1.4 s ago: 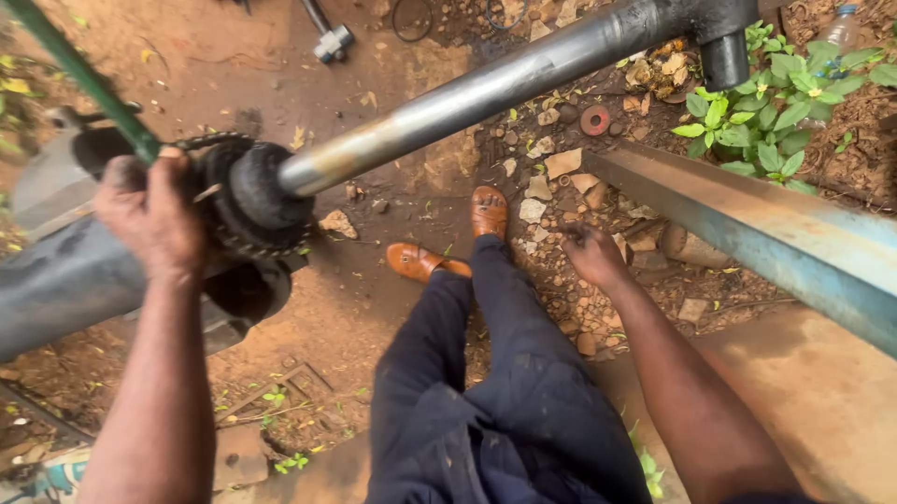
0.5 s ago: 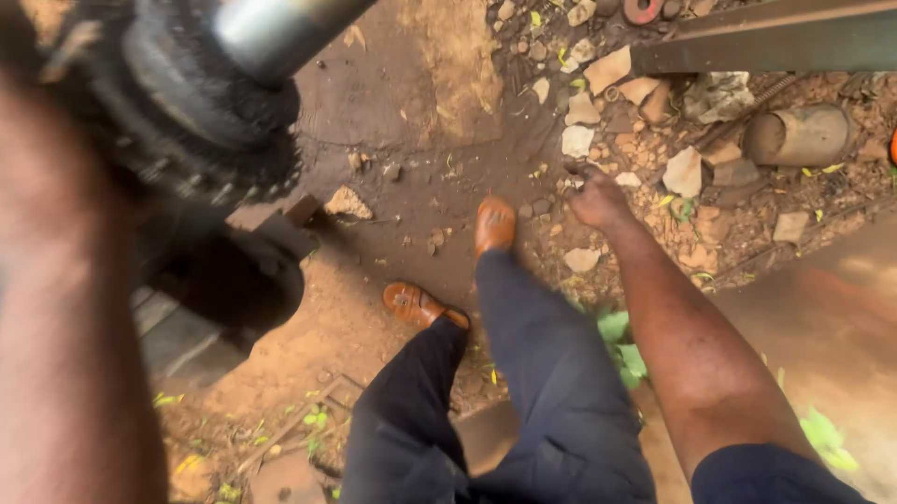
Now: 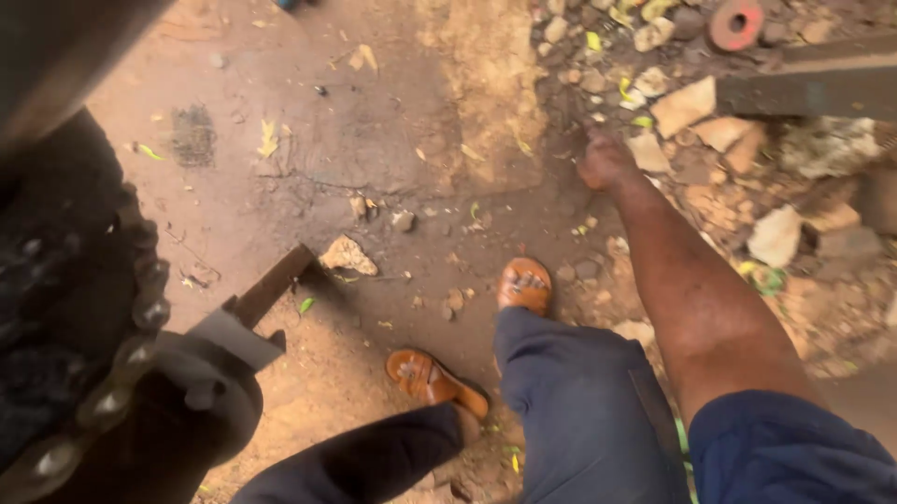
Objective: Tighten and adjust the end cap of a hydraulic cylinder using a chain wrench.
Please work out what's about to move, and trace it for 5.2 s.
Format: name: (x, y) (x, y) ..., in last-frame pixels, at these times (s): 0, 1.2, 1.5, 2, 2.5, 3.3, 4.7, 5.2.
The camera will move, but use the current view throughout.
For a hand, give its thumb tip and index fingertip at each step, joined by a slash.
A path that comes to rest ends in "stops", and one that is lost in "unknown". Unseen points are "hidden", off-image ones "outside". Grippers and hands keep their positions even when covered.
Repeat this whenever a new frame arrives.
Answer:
green-handled chain wrench: (140, 322) outside outside outside outside outside outside outside
short metal pin: hidden hidden (484, 173) outside outside outside hidden hidden
left hand: (165, 35)/(172, 55) outside outside unknown
right hand: (579, 157)/(589, 119) (617, 165)/(625, 129) (522, 177)/(500, 153) unknown

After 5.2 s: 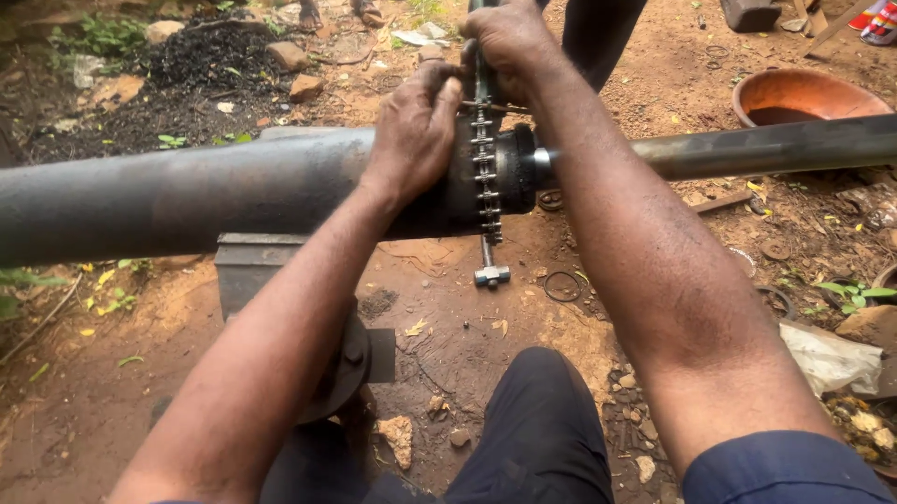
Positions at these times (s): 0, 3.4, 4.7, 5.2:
green-handled chain wrench: (482, 105) (512, 83) (513, 92) (481, 97)
left hand: (455, 83)/(467, 85) (487, 81)/(483, 61) (491, 93)/(486, 68) (466, 100)/(458, 77)

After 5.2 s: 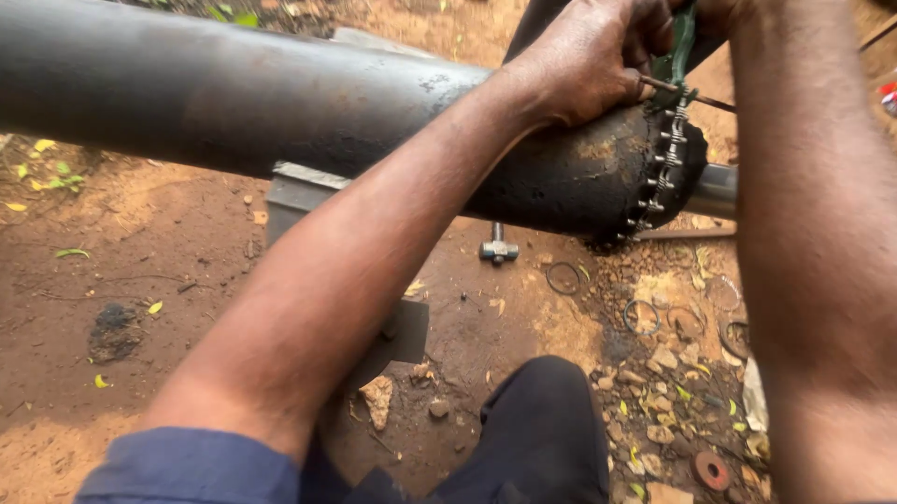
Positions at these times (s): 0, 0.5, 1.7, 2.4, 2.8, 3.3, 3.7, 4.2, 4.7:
green-handled chain wrench: (676, 81) (689, 82) outside outside (630, 45) (607, 73) (586, 98) (580, 97) (545, 147)
left hand: (652, 76)/(660, 43) (645, 67)/(668, 16) outside outside outside (681, 11)/outside (674, 7)/outside (657, 16)/outside outside

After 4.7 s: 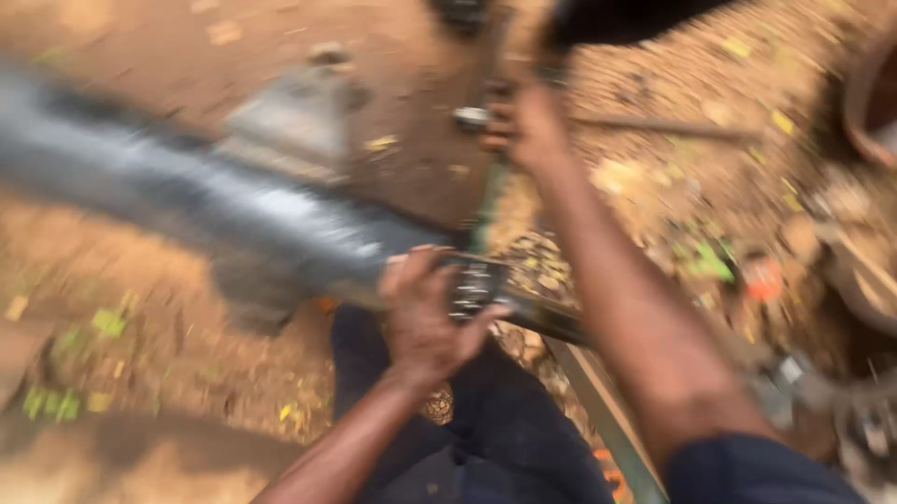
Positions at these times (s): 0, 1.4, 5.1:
green-handled chain wrench: (481, 235) (505, 237) hidden
left hand: (501, 306)/(456, 262) (591, 223)/(579, 204) (571, 236)/(569, 228)
right hand: (516, 61)/(507, 85) (545, 47)/(532, 71) (531, 302)/(538, 309)

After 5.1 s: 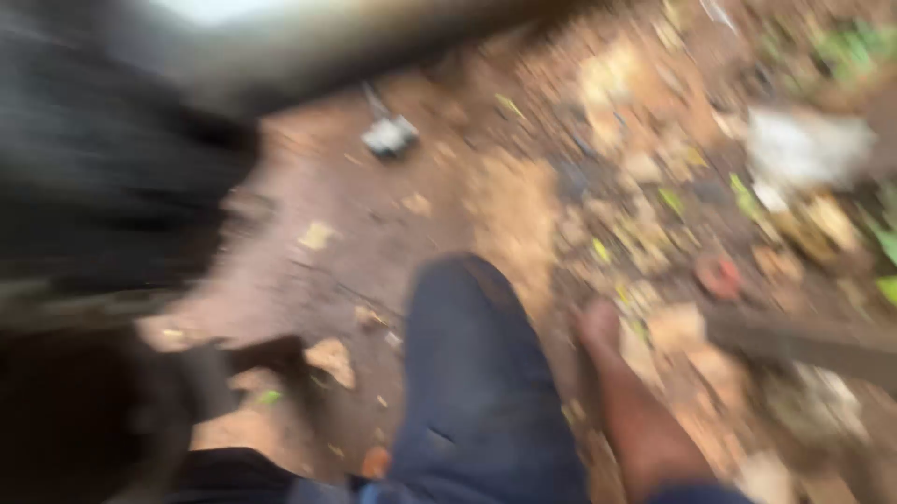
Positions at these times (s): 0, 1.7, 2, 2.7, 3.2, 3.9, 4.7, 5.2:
right hand: (577, 315)/(597, 320) (548, 113)/(568, 95) (650, 272)/(643, 249) outside outside outside outside outside

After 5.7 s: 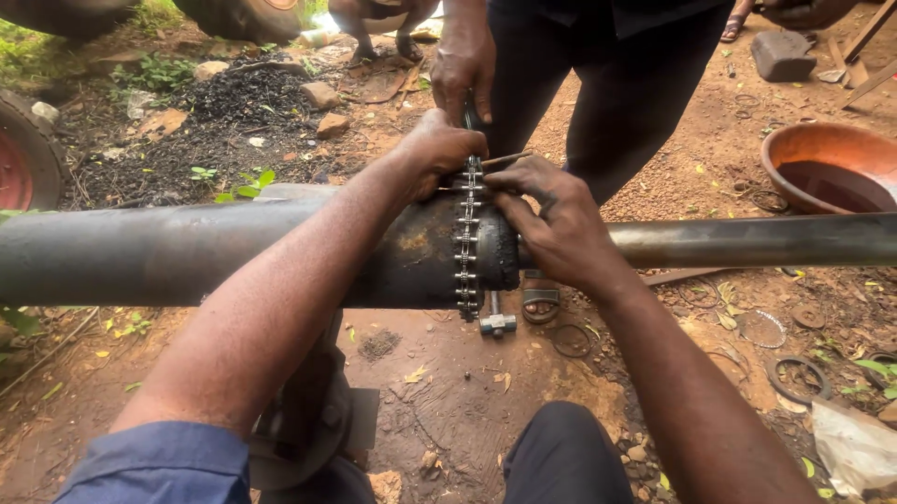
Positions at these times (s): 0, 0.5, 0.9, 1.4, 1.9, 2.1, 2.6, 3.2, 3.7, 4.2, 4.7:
green-handled chain wrench: (472, 165) (476, 166) (476, 157) (462, 149) (454, 154) (456, 155) (471, 158) (479, 162) (479, 160) (474, 158) (470, 161)
left hand: (484, 148)/(476, 143) (482, 149)/(481, 147) (478, 142)/(464, 130) (477, 132)/(469, 116) (465, 133)/(463, 122) (466, 140)/(458, 128) (475, 140)/(457, 125) (484, 144)/(475, 131) (488, 143)/(476, 124) (484, 134)/(483, 126) (482, 132)/(481, 126)
right hand: (496, 198)/(487, 186) (499, 189)/(495, 179) (525, 193)/(527, 178) (496, 283)/(468, 276) (480, 282)/(465, 270) (485, 289)/(465, 281) (509, 320)/(498, 311) (550, 273)/(543, 256) (548, 272)/(540, 261) (607, 238)/(604, 224) (609, 123)/(608, 117)

